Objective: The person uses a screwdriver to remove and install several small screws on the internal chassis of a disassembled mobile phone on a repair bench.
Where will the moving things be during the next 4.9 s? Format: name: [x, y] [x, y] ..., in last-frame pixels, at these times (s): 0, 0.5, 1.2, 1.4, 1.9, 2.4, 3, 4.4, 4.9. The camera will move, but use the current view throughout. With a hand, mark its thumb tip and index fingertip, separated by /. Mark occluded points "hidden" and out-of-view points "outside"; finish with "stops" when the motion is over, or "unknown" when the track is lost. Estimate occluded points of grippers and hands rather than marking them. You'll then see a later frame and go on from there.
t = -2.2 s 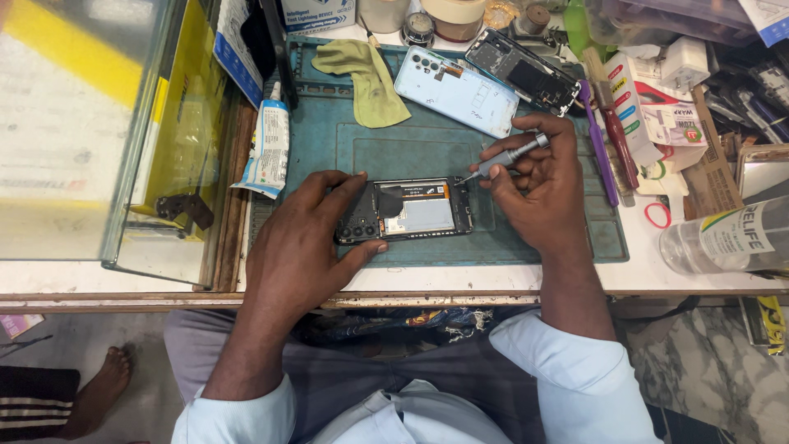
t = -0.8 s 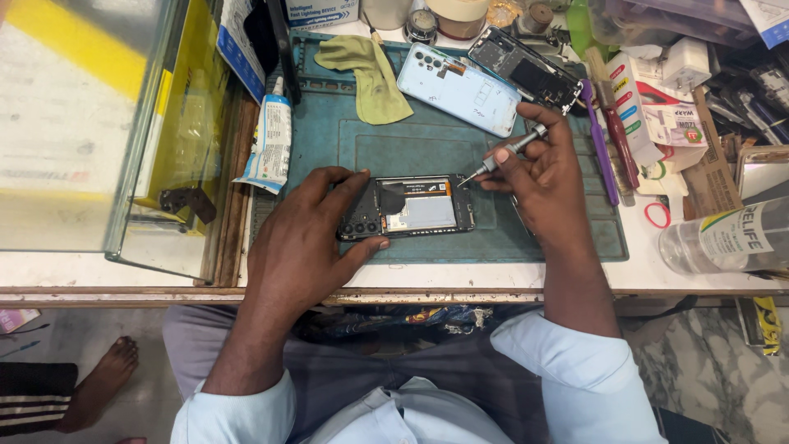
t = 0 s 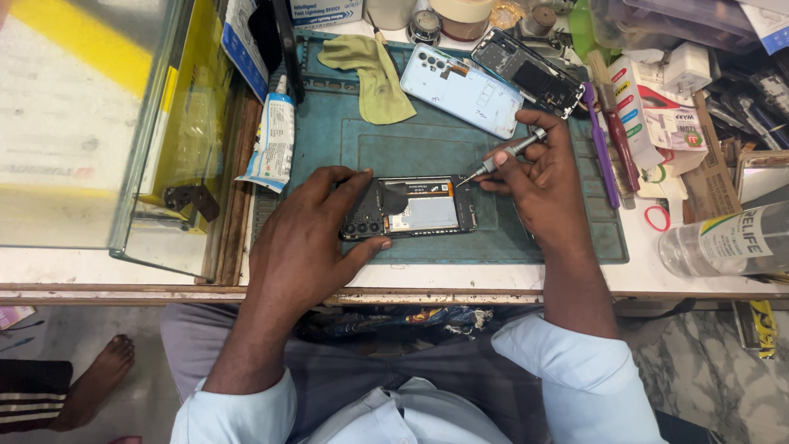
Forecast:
silver precision screwdriver: [505, 153] [508, 153] [477, 160] [488, 152] [496, 155] [496, 153] [484, 151] [494, 109] [485, 129]
left hand: [383, 244]/[364, 174] [383, 243]/[364, 173] [385, 244]/[364, 172] [385, 244]/[366, 172] [384, 243]/[364, 173] [384, 243]/[363, 172] [384, 244]/[362, 166] [380, 239]/[357, 160] [379, 241]/[354, 162]
right hand: [498, 152]/[520, 118] [496, 159]/[530, 111] [471, 177]/[472, 125] [467, 172]/[482, 120] [466, 162]/[485, 117] [472, 161]/[491, 115] [467, 172]/[490, 112] [468, 129]/[480, 103] [472, 137]/[472, 119]

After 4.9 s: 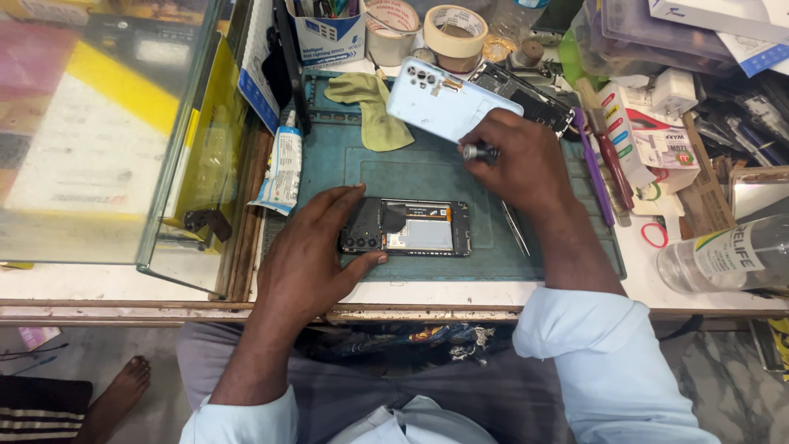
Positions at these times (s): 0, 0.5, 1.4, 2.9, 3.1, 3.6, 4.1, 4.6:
silver precision screwdriver: [480, 153] [482, 196] [478, 161] [458, 176] [458, 176] [454, 183] [493, 155] [497, 139]
light blue phone back cover: [451, 105] [406, 182] [411, 200] [404, 215] [405, 214] [403, 214] [414, 167] [424, 162]
left hand: [380, 260]/[356, 186] [373, 249]/[309, 153] [343, 233]/[339, 186] [347, 233]/[350, 194] [344, 235]/[351, 194] [353, 229]/[347, 193] [351, 224]/[340, 175] [389, 262]/[353, 185]
right hand: [467, 161]/[467, 144] [454, 218]/[457, 201] [449, 176]/[443, 173] [435, 188]/[432, 178] [437, 188]/[433, 178] [438, 228]/[425, 184] [454, 164]/[462, 153] [466, 144]/[470, 135]

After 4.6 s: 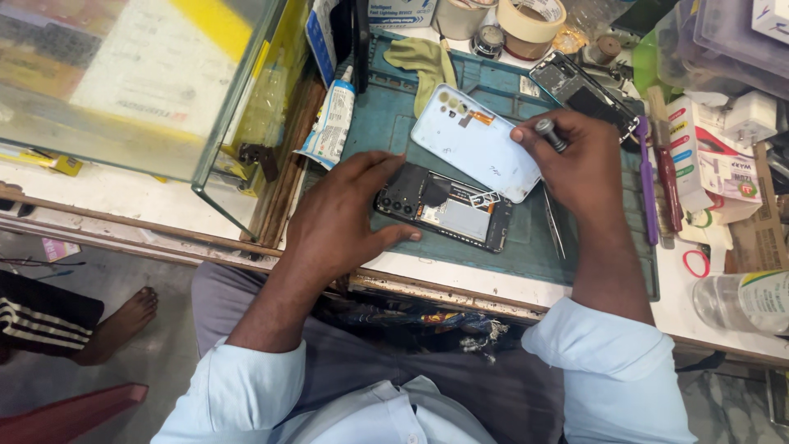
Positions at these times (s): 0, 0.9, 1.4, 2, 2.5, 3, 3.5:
silver precision screwdriver: [551, 134] [534, 130] [556, 112] [542, 116] [537, 118] [485, 160] [470, 172]
opened black phone chassis with battery: [443, 207] [454, 225] [458, 223] [469, 217] stops
left hand: [417, 239]/[396, 155] [413, 247]/[415, 164] [425, 251]/[423, 143] [447, 246]/[440, 176] [445, 248]/[434, 174] [439, 254]/[422, 158] [438, 254]/[421, 158]
right hand: [516, 135]/[523, 126] [519, 136]/[517, 121] [535, 120]/[550, 104] [516, 129]/[532, 104] [507, 140]/[522, 97] [468, 185]/[491, 113] [455, 189]/[458, 135]

